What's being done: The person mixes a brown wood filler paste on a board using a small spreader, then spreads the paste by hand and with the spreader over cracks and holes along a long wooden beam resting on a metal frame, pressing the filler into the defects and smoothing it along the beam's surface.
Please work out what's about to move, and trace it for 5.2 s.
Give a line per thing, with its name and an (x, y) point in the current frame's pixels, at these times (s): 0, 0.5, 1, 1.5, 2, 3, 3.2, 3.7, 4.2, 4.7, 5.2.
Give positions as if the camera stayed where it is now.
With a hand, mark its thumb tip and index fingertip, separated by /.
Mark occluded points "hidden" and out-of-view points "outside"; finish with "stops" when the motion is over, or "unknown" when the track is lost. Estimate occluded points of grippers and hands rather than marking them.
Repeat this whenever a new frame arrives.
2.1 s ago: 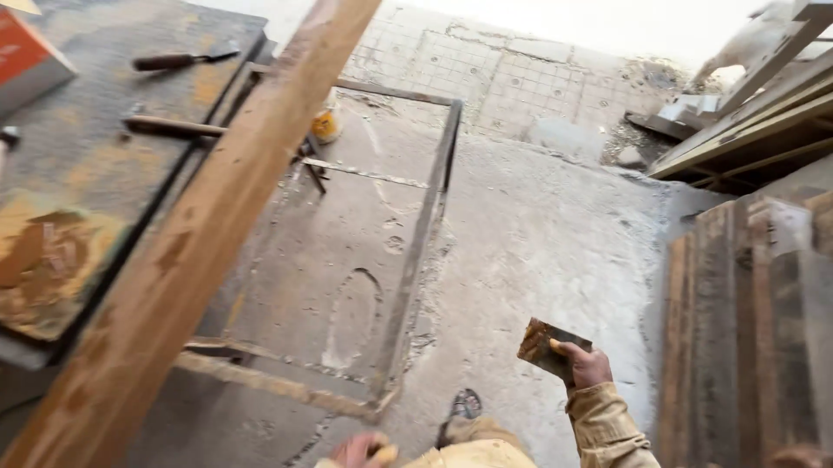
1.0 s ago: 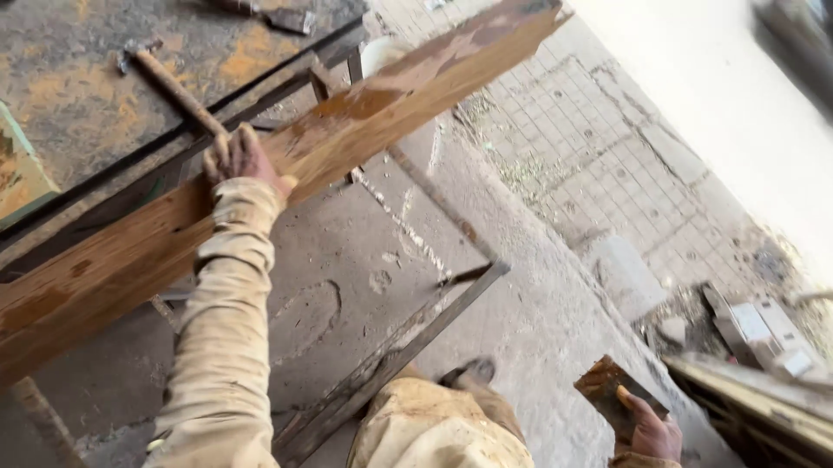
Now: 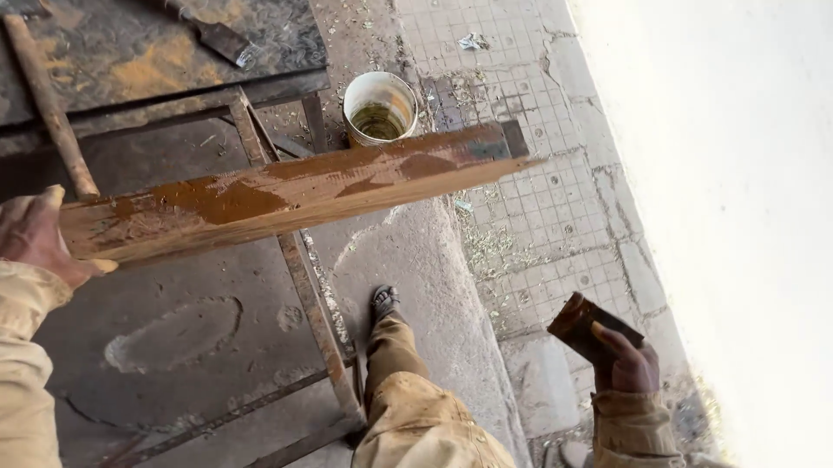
flat metal filler spreader: (591, 331) (586, 109) (447, 77) (401, 94) (405, 115) (440, 114) (417, 76) (400, 115) (433, 120) (469, 120) (405, 116)
long wooden beam: (247, 204) (240, 214) (240, 188) stops
left hand: (109, 264)/(51, 196) (120, 273)/(51, 194) (188, 330)/(128, 355) (336, 326)/(316, 352) (348, 306)/(310, 341) (352, 287)/(302, 321) (349, 282)/(304, 314) (343, 280)/(305, 311) (345, 281)/(308, 310) stops
right hand: (608, 330)/(603, 324) (613, 98)/(597, 85) (464, 74)/(441, 69) (409, 96)/(388, 103) (424, 125)/(390, 120) (461, 96)/(422, 123) (446, 63)/(413, 82) (421, 113)/(393, 124) (466, 122)/(435, 129) (494, 128)/(472, 130) (429, 110)/(396, 125)

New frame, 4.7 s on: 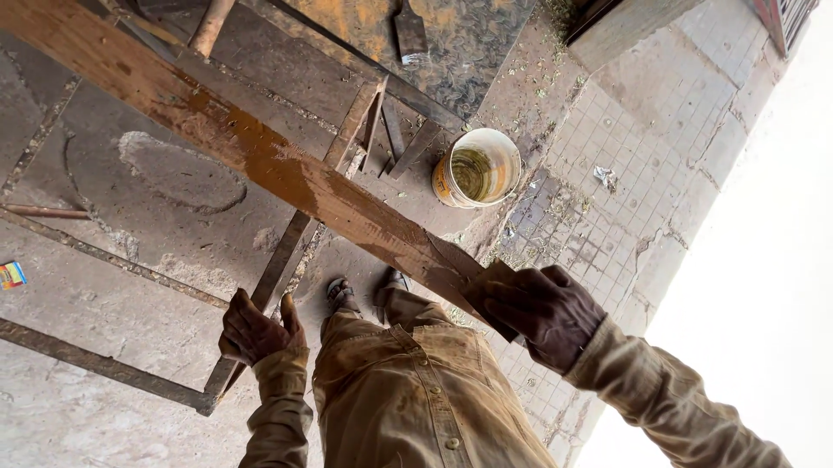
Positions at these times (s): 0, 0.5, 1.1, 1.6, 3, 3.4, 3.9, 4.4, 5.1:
flat metal filler spreader: (492, 294) (439, 249) (475, 280) (522, 303) (514, 255) (541, 250) (486, 225) (437, 261) (455, 303)
right hand: (504, 321)/(486, 304) (464, 262)/(425, 250) (488, 304)/(466, 292) (538, 304)/(506, 308) (525, 262)/(515, 252) (550, 255)/(541, 248) (503, 235)/(473, 228) (471, 263)/(437, 260) (470, 307)/(450, 294)

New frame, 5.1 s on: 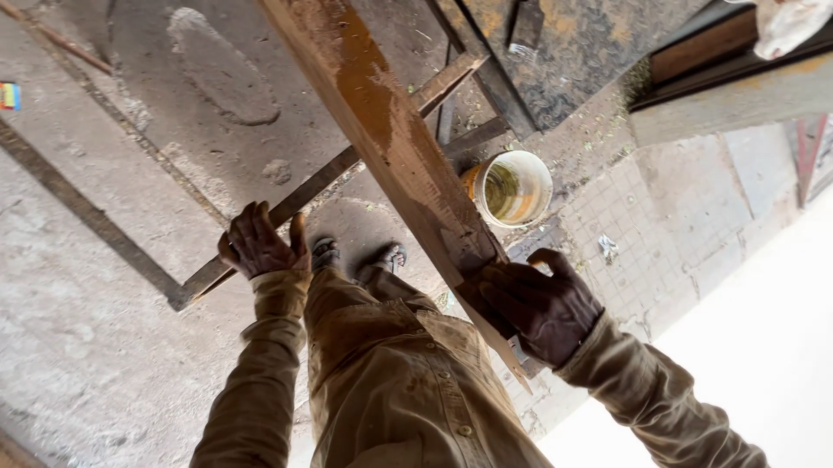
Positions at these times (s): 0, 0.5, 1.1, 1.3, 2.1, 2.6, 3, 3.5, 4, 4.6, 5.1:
flat metal filler spreader: (482, 294) (519, 300) (512, 281) (526, 308) (553, 299) (558, 301) (565, 303) (551, 306) (545, 308) (556, 307) (561, 302)
right hand: (495, 304)/(480, 283) (536, 308)/(500, 289) (526, 290)/(496, 272) (536, 319)/(512, 298) (563, 316)/(560, 294) (567, 317)/(557, 297) (570, 319)/(559, 297) (555, 323)/(542, 303) (553, 326)/(545, 305) (562, 321)/(548, 299) (561, 321)/(551, 298)

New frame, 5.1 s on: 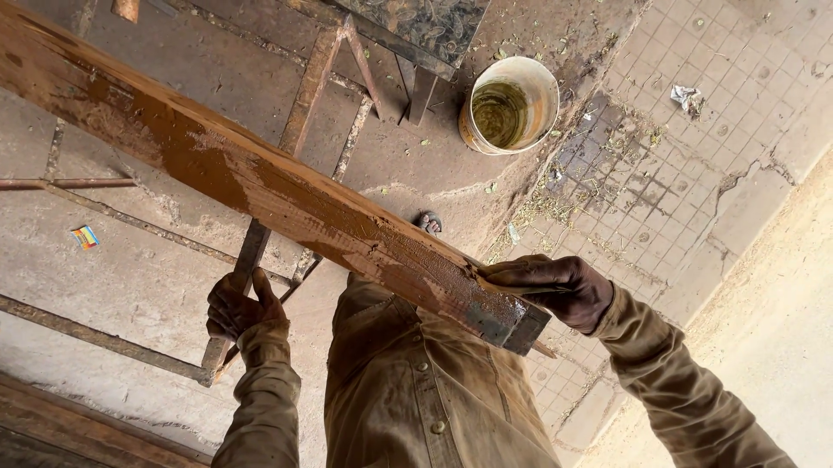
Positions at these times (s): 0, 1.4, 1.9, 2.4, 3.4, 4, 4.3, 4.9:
flat metal filler spreader: (513, 279) (468, 301) (456, 310) (525, 339) (514, 204) (464, 233) (475, 241) (507, 246)
right hand: (520, 300)/(498, 280) (487, 339)/(447, 314) (470, 344)/(430, 315) (535, 369)/(504, 344) (579, 205)/(512, 201) (489, 231)/(457, 237) (502, 247)/(474, 240) (585, 247)/(498, 252)

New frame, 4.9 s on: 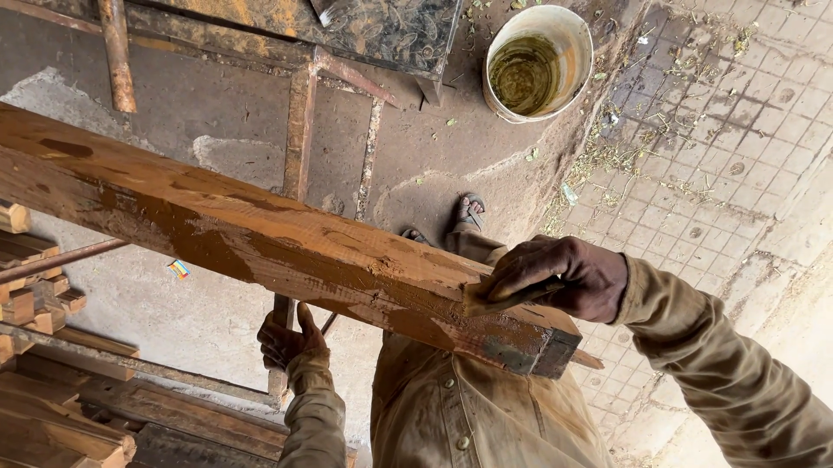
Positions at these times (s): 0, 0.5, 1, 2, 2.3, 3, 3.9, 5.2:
flat metal filler spreader: (502, 296) (537, 309) (581, 322) (449, 351) (375, 329) outside outside (278, 323)
left hand: (304, 304)/(271, 316) (305, 305)/(270, 315) (282, 317)/(253, 314) (134, 452)/(152, 417) (228, 306)/(234, 288) outside/(174, 463) (244, 408)/(236, 377) (178, 314)/(175, 300)
right hand: (589, 297)/(497, 298) (560, 316)/(534, 313) (597, 336)/(583, 309) (445, 358)/(460, 334) (370, 337)/(380, 324) outside outside (284, 337)/(273, 317)

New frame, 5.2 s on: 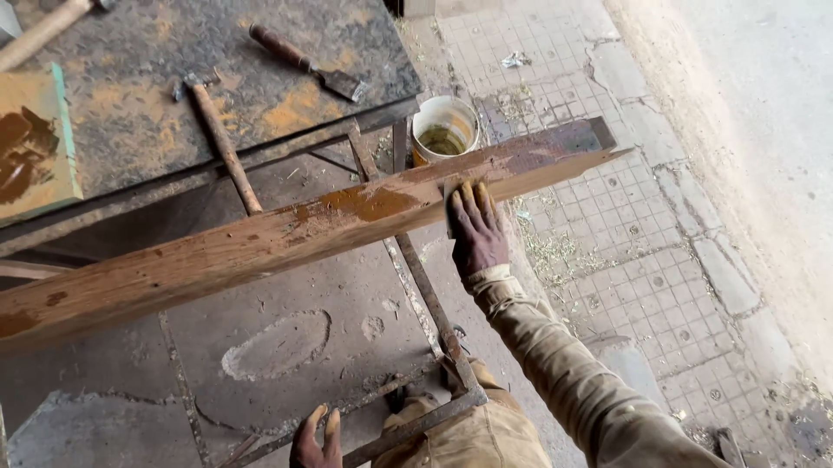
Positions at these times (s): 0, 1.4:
flat metal filler spreader: (458, 203) (515, 188)
left hand: (335, 418)/(322, 413) (343, 383)/(333, 386)
right hand: (466, 223)/(455, 190) (522, 188)/(518, 186)

